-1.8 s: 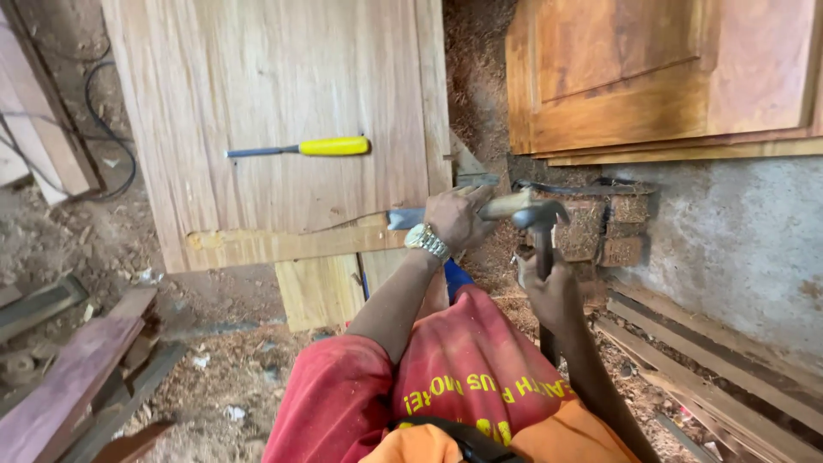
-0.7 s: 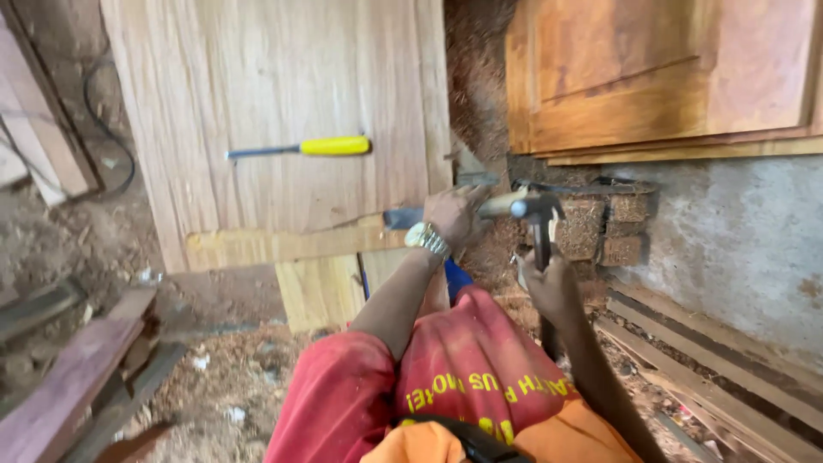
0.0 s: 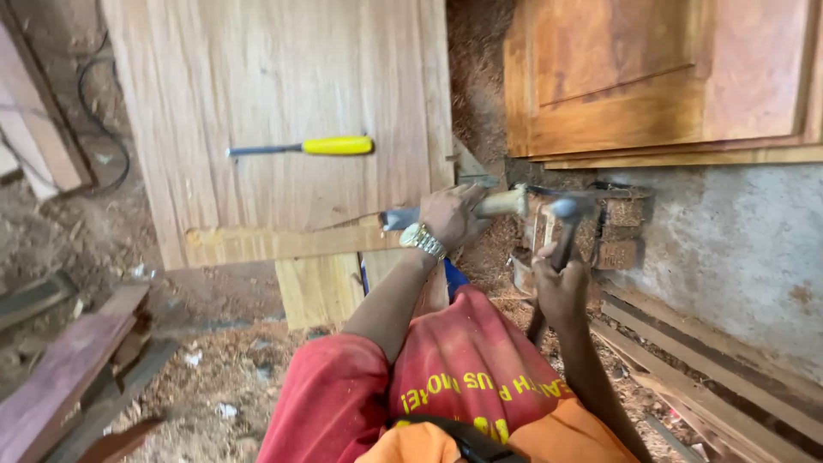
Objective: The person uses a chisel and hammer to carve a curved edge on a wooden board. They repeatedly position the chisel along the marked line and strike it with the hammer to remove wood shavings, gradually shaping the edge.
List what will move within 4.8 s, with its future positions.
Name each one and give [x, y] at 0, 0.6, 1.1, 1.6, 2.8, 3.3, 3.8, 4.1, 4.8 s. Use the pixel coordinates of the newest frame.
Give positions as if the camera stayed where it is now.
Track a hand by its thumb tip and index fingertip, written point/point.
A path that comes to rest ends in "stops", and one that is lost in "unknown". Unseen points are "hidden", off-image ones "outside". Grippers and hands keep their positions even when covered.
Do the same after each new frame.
wide chisel with wooden handle: [454, 211] [454, 214] [448, 214] [441, 222] [458, 225] [460, 221] [460, 216] [459, 217] [454, 212]
claw hammer: [558, 261] [547, 263] [547, 262] [538, 266] [583, 276] [555, 268] [543, 264] [546, 264] [552, 260]
left hand: [489, 223]/[486, 189] [484, 224]/[478, 187] [481, 229]/[478, 191] [476, 227]/[476, 198] [495, 240]/[493, 208] [496, 232]/[494, 199] [496, 230]/[487, 203] [495, 228]/[487, 202] [491, 224]/[483, 198]
right hand: [540, 264]/[541, 258] [528, 269]/[526, 266] [530, 268]/[529, 262] [522, 264]/[521, 271] [558, 275]/[562, 273] [542, 270]/[543, 269] [541, 267]/[539, 264] [540, 266]/[540, 262] [540, 263]/[541, 256]

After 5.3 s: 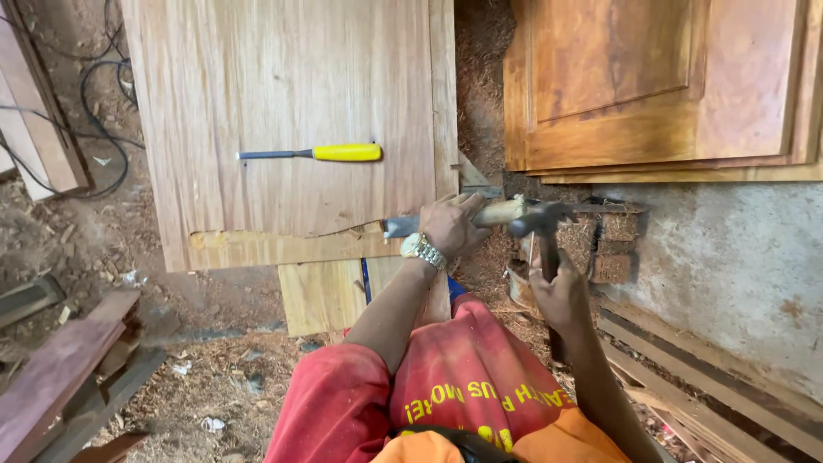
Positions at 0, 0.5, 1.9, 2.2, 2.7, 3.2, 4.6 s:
claw hammer: [550, 269] [548, 262] [553, 257] [567, 260] [551, 262] [538, 263] [564, 263]
left hand: [490, 229]/[484, 198] [491, 223]/[484, 198] [478, 217]/[479, 194] [489, 233]/[487, 203] [492, 225]/[482, 197] [483, 228]/[481, 198] [482, 234]/[481, 204]

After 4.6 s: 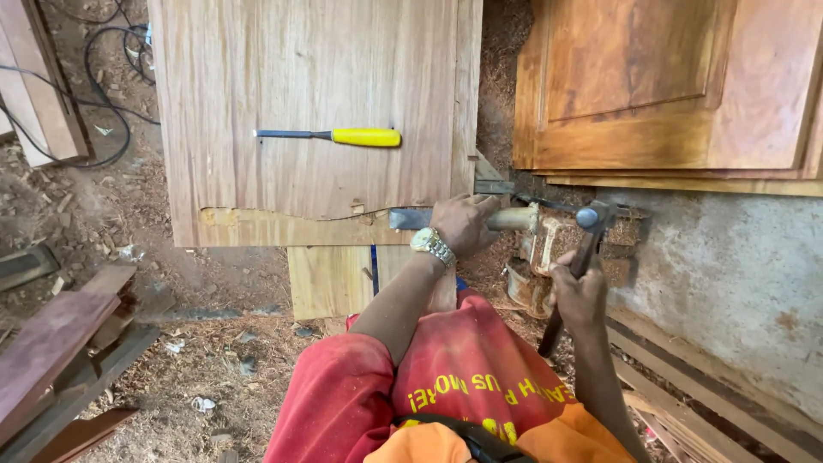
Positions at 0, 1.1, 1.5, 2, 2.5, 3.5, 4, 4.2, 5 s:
wide chisel with wooden handle: [464, 219] [462, 219] [459, 211] [454, 220] [376, 261] [377, 273] [479, 271] [493, 264] [337, 243]
claw hammer: [576, 268] [550, 274] [558, 263] [545, 273] [563, 280] [608, 294] [615, 293] [619, 298] [549, 225]
left hand: [497, 234]/[498, 204] [492, 227]/[492, 201] [493, 227]/[487, 199] [487, 229]/[482, 203] [407, 258]/[403, 221] [398, 241]/[363, 218] [506, 282]/[510, 255] [512, 263]/[516, 239] [378, 242]/[385, 202]
right hand: [557, 266]/[559, 266] [539, 270]/[543, 271] [543, 265]/[543, 262] [534, 268]/[532, 269] [548, 281]/[549, 278] [591, 293]/[592, 290] [597, 294]/[599, 286] [597, 297]/[601, 287] [525, 231]/[534, 219]

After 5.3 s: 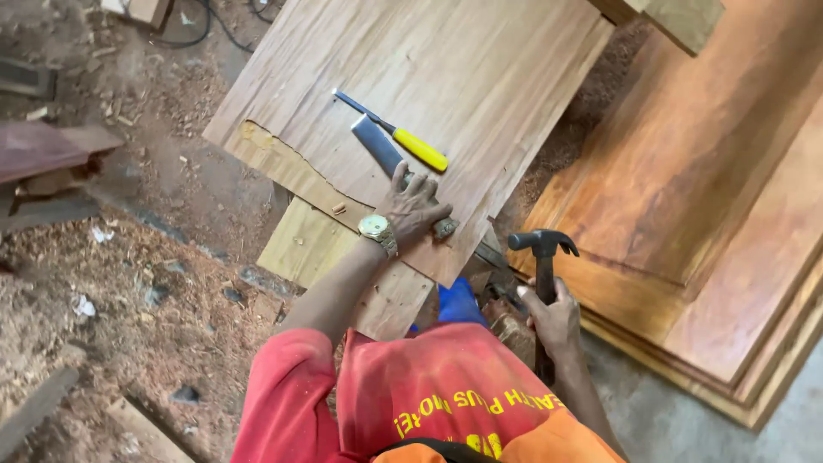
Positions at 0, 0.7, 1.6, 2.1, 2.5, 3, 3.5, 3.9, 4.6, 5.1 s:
claw hammer: [545, 293] [614, 239] [573, 204] [566, 207] [553, 213] [509, 231] [485, 227] [498, 221] [495, 223] [482, 229]
narrow chisel with yellow handle: [392, 131] [391, 129] [359, 253] [365, 250] [367, 245] [358, 242] [351, 240] [364, 252] [362, 246] [352, 247]
left hand: [431, 215]/[446, 212] [426, 138]/[426, 131] [356, 237]/[361, 248] [369, 233]/[368, 244] [375, 227]/[373, 238] [385, 218]/[379, 221] [375, 227]/[352, 229] [378, 230]/[377, 236] [389, 220]/[384, 231] [386, 221]/[375, 215]
right hand: [523, 289]/[532, 287] [586, 240]/[593, 235] [548, 222]/[563, 209] [540, 226]/[552, 205] [531, 234]/[547, 212] [494, 248]/[490, 217] [483, 240]/[482, 206] [496, 236]/[501, 204] [496, 232]/[499, 207] [479, 242]/[471, 210]

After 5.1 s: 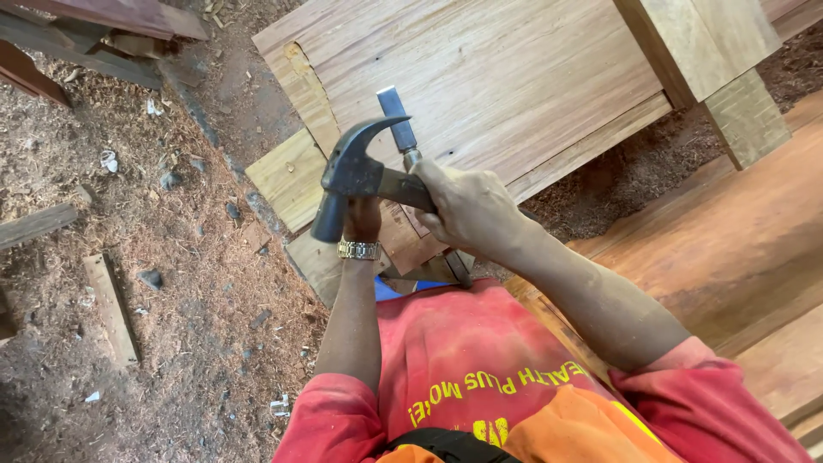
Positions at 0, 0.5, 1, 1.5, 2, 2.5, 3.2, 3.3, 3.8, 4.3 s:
claw hammer: [422, 195] [423, 191] [420, 201] [432, 186] [498, 163] [478, 174] stops
narrow chisel with yellow handle: [327, 188] [323, 190] [349, 188] [376, 186] [422, 274] [420, 260] [421, 261] [425, 260] [417, 244] [416, 244]
left hand: [376, 187]/[367, 176] [344, 181]/[331, 178] [368, 187]/[355, 179] [391, 180]/[382, 178] [437, 279]/[445, 266] [435, 291]/[446, 267] [421, 258]/[433, 252] [425, 257]/[435, 248] [419, 244]/[429, 236] [417, 240]/[430, 233]
right hand: [420, 213]/[424, 178] [423, 214]/[435, 178] [421, 220]/[435, 187] [436, 196]/[441, 174] [500, 169]/[511, 151] [442, 292]/[426, 272] [438, 274]/[433, 268] [437, 273]/[429, 264] [431, 262]/[421, 248] [429, 256]/[419, 243]

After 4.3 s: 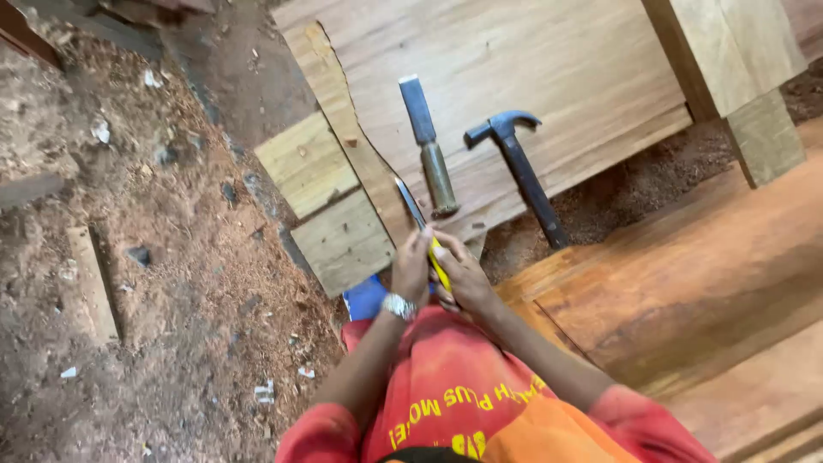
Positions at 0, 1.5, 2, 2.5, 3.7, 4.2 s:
wide chisel with wooden handle: [428, 145] [428, 145] [428, 145] [464, 181] [432, 253] [428, 248]
narrow chisel with yellow handle: [427, 237] [467, 63] [455, 56] stops
left hand: [427, 232]/[439, 227] [429, 317]/[424, 310] [419, 242]/[406, 213] [411, 212]/[398, 173] [425, 254]/[430, 253] [424, 244]/[428, 248]
right hand: [440, 250]/[430, 237] [469, 91]/[483, 75] [430, 173]/[457, 156] [473, 225]/[484, 211] [462, 270]/[438, 277] [449, 267]/[435, 254]

